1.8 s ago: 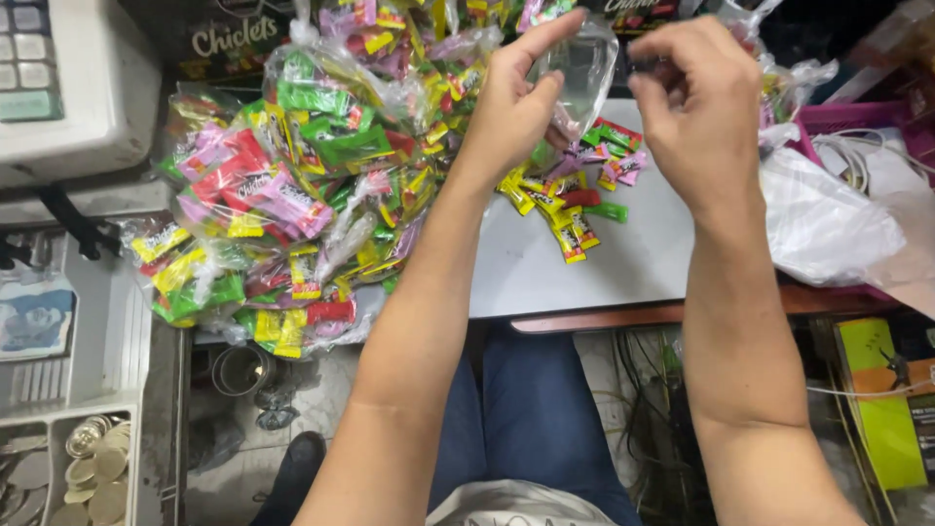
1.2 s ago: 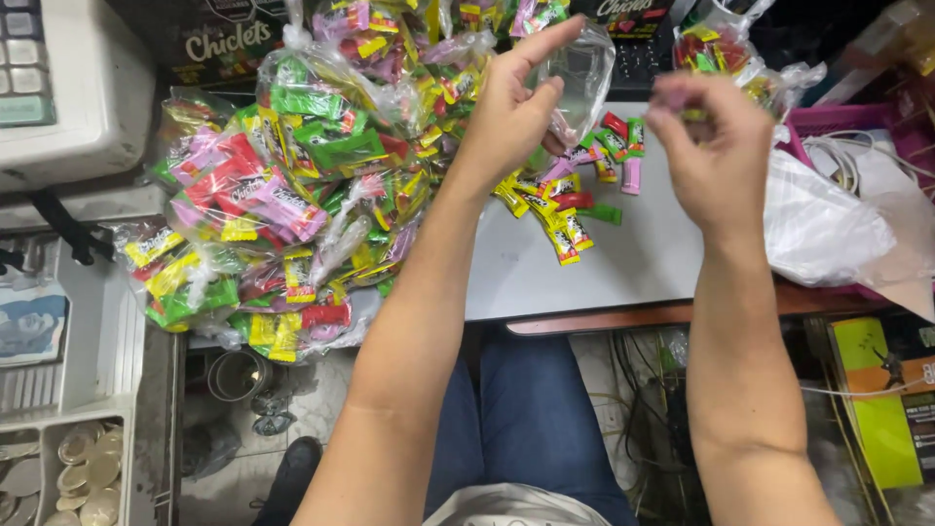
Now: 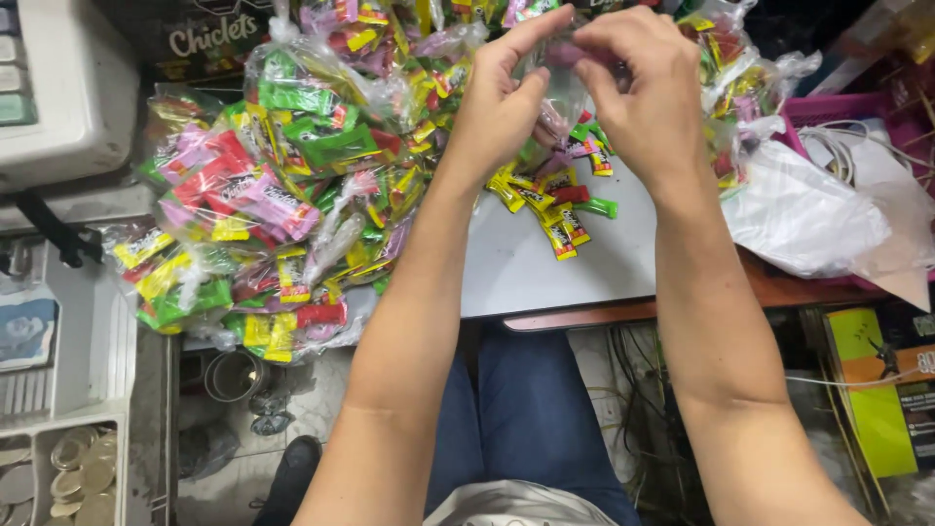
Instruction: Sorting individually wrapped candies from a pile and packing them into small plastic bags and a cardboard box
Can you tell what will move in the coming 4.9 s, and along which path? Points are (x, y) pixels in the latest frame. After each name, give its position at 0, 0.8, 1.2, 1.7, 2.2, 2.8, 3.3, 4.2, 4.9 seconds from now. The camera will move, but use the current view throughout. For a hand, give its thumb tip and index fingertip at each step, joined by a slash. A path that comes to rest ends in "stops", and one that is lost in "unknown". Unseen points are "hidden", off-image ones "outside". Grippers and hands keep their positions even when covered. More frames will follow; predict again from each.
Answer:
clear candy bag, mostly green and yellow sweets: (561, 91) (570, 90) (558, 76) (564, 79) (552, 67) (563, 72) (565, 72) (564, 93) (558, 73)
green wrapped candy: (599, 207) (621, 72) hidden hidden hidden hidden hidden hidden hidden
left hand: (544, 76)/(570, 7) (549, 82)/(586, 16) (528, 62)/(545, 7) (540, 65)/(559, 8) (525, 46)/(528, 18) (544, 58)/(548, 3) (538, 56)/outside (562, 75)/(559, 12) (545, 59)/outside
right hand: (585, 57)/(580, 40) (629, 99)/(654, 96) (600, 136)/(585, 126) (639, 69)/(658, 77) (538, 196)/(542, 176) (659, 47)/(660, 42) (637, 123)/(630, 112) (603, 39)/(614, 51) (605, 153)/(614, 160)

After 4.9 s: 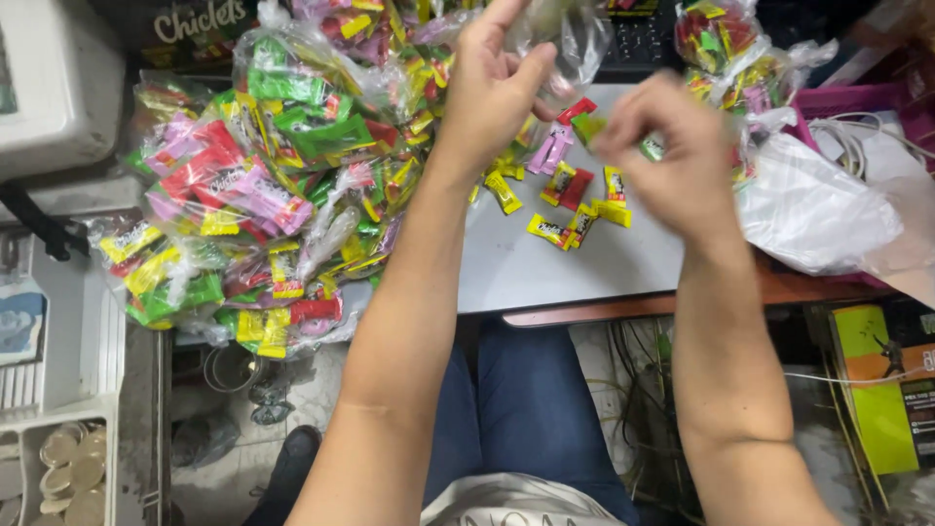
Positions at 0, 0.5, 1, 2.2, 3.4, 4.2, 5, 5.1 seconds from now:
clear candy bag, mostly green and yellow sweets: (564, 61) (535, 82) hidden (573, 88) (608, 103) (562, 414) (576, 506) (572, 506)
left hand: (551, 46)/outside outside unknown
right hand: (612, 146)/(621, 154) (586, 92)/(579, 72) (587, 161)/(573, 147) (645, 112)/(645, 98) (649, 73)/(652, 70) (749, 421)/(727, 460) (594, 441)/(584, 440) (590, 425)/(576, 431)

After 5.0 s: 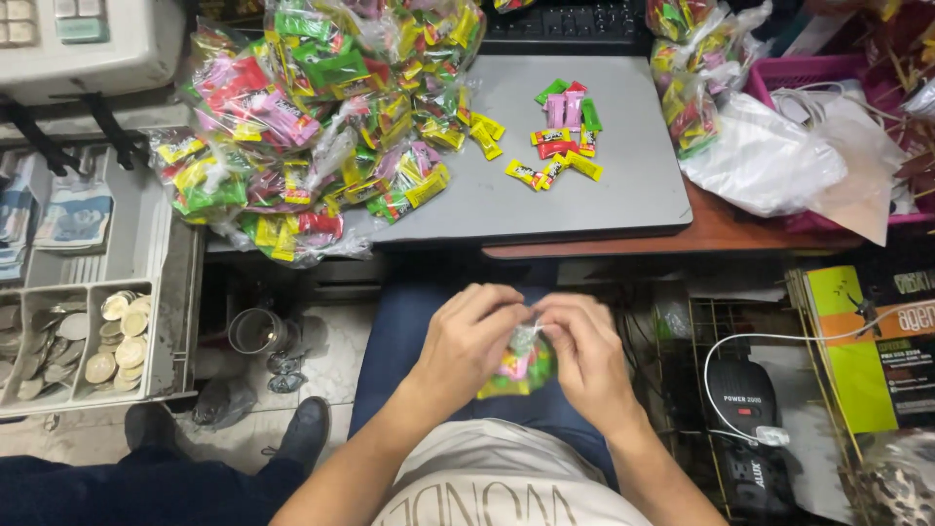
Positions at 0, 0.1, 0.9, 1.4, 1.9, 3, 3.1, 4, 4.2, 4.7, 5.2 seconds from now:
clear candy bag, mostly green and yellow sweets: (520, 362) (519, 368) (495, 352) (484, 320) (503, 392) (543, 51) stops
knotted bag of green and yellow candies: hidden hidden hidden (433, 115) (433, 115) (433, 115) (433, 115) (457, 59) (445, 88) (468, 88) (506, 87)
knotted bag of pink, yellow and green candies: (409, 181) (409, 181) (409, 181) (409, 181) (409, 181) (409, 181) (409, 181) (424, 167) (399, 147) (377, 143) (368, 131)
large knotted bag of green candies: (321, 53) (321, 53) (321, 53) (321, 53) (321, 53) (321, 53) (321, 53) (321, 53) (319, 44) (306, 37) (306, 33)
bunch of loose wrapped candies: (562, 134) (562, 134) (562, 134) (562, 134) (562, 134) (512, 140) (505, 140) (541, 114) stops
left hand: (512, 315)/(526, 315) (516, 322)/(532, 310) (490, 326)/(497, 316) (487, 323)/(491, 320) (511, 352)/(504, 358) (540, 180)/(533, 130) (537, 174)/(530, 126) (464, 184)/(433, 151) (415, 163)/(407, 127) (364, 113)/(375, 113) (332, 112)/(349, 107)
right hand: (545, 324)/(538, 327) (546, 319)/(535, 326) (504, 333)/(519, 323) (493, 322)/(485, 312) (535, 310)/(525, 310) (520, 116)/(510, 104) (493, 116)/(487, 87) (492, 39)/(485, 37) (479, 97)/(468, 88) (456, 146)/(443, 133) (411, 131)/(415, 50)

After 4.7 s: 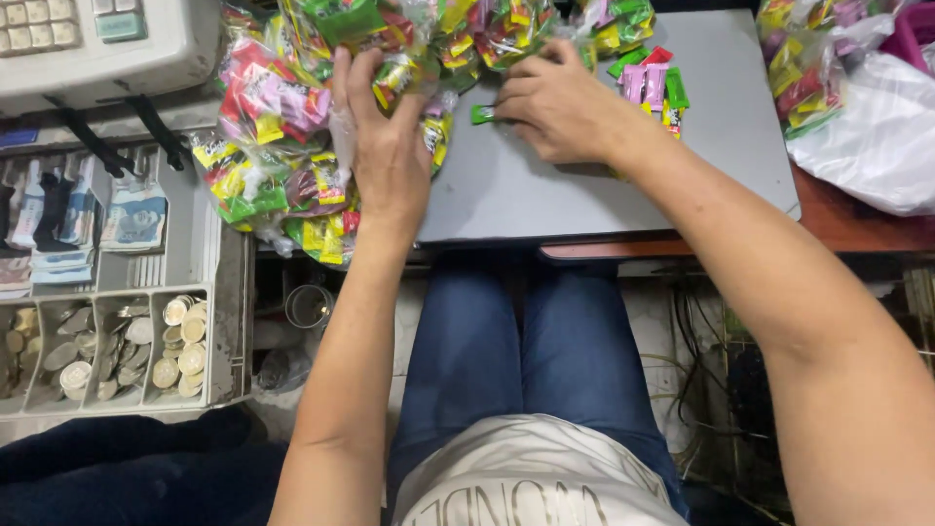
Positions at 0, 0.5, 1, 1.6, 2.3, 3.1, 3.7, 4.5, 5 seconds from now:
clear candy bag, mostly green and yellow sweets: (619, 22) (619, 22) (619, 22) (619, 22) (631, 0) (642, 9) stops
knotted bag of green and yellow candies: (538, 78) (593, 88) (593, 88) (593, 88) (593, 88) (603, 82) (609, 67) (609, 67) (597, 47)
knotted bag of yellow and red candies: (806, 88) (806, 88) (806, 88) (806, 88) (806, 88) (806, 88) (806, 88) (806, 88) (835, 55)
knotted bag of pink, yellow and green candies: (427, 134) (417, 121) (418, 117) (456, 134) (448, 167) stops
large knotted bag of green candies: (348, 18) (348, 13) (344, 16) (369, 38) (362, 48) stops
bunch of loose wrapped candies: (652, 99) (652, 99) (652, 99) (652, 99) (652, 99) (670, 176) (659, 132) (657, 127) (640, 136)
left hand: (413, 100)/(424, 101) (378, 101)/(396, 96) (370, 98)/(392, 96) (444, 132)/(455, 96) (628, 170)/(611, 102) (648, 208)/(616, 157) (652, 172)/(635, 96) (651, 168)/(650, 134) (637, 113)/(609, 77)
right hand: (513, 131)/(499, 116) (463, 114)/(468, 20) (523, 18)/(522, 7) (533, 6)/outside (653, 9)/outside (607, 90)/(618, 34) (673, 117)/(681, 59) (656, 170)/(691, 118) (913, 10)/(898, 35)

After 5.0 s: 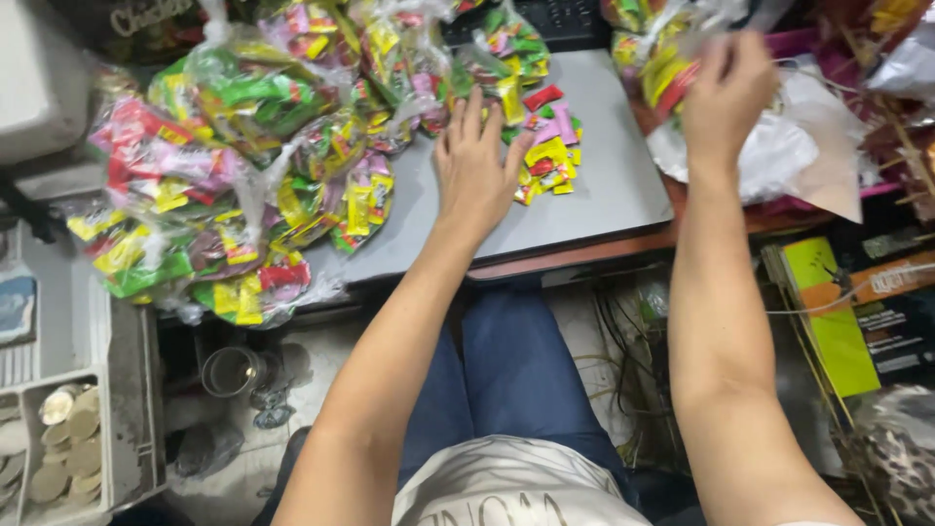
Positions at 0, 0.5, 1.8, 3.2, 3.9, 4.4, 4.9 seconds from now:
knotted bag of green and yellow candies: (485, 82) (464, 96) stops
knotted bag of yellow and red candies: (672, 79) (466, 24) hidden hidden hidden hidden hidden
knotted bag of yellow and pink candies: (646, 47) (646, 47) (474, 30) hidden hidden hidden hidden
knotted bag of red and green candies: hidden (621, 12) (621, 12) (621, 12) (637, 26) (568, 19) (487, 12)
left hand: (529, 136)/(501, 107) (501, 124)/(494, 130) (497, 126)/(487, 133) (493, 124)/(482, 140) (497, 128)/(490, 137) (499, 125)/(492, 135) (491, 126)/(482, 137)
right hand: (717, 43)/(711, 62) outside/(505, 2) (452, 43)/(439, 16) (434, 4)/(437, 6) (632, 48)/(618, 24) unknown

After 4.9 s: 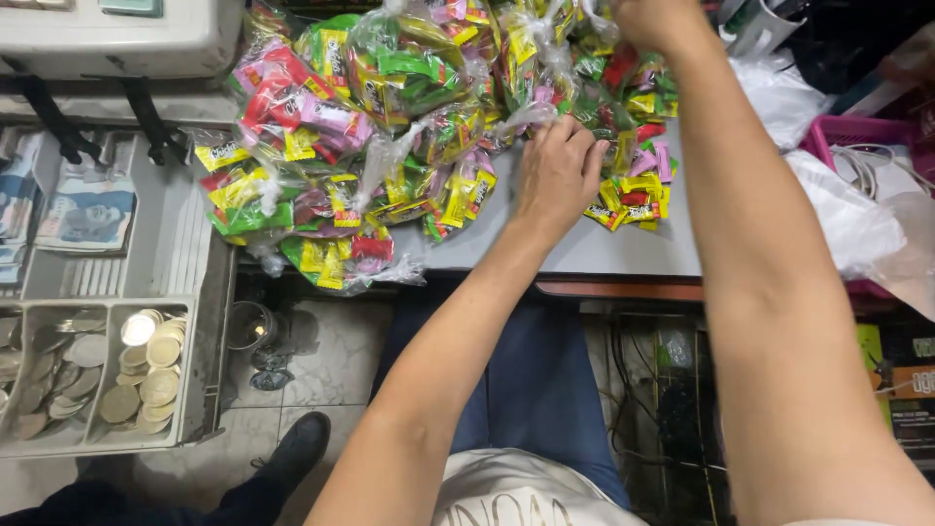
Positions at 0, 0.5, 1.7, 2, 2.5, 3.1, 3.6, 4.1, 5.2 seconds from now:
knotted bag of green and yellow candies: (603, 115) (603, 115) (604, 103) (644, 84) (602, 130) (639, 49) (650, 51) stops
bunch of loose wrapped candies: (637, 186) (634, 173) (666, 190) (666, 190) (666, 190) (666, 190) (637, 195) (609, 199) (611, 178)
left hand: (605, 145)/(589, 153) (571, 168)/(593, 123) (558, 133)/(573, 86) (568, 138)/(579, 100) (573, 137)/(582, 108) (589, 144)/(600, 133) (658, 227)/(643, 138) (628, 141)/(618, 117) (614, 133)/(606, 108)
right hand: (650, 8)/(653, 7) (611, 184)/(630, 135) (598, 121)/(591, 89) (741, 28)/(715, 9) (620, 142)/(605, 105) (642, 67)/(666, 1) (612, 172)/(618, 128) (604, 158)/(612, 108) (571, 202)/(598, 132)

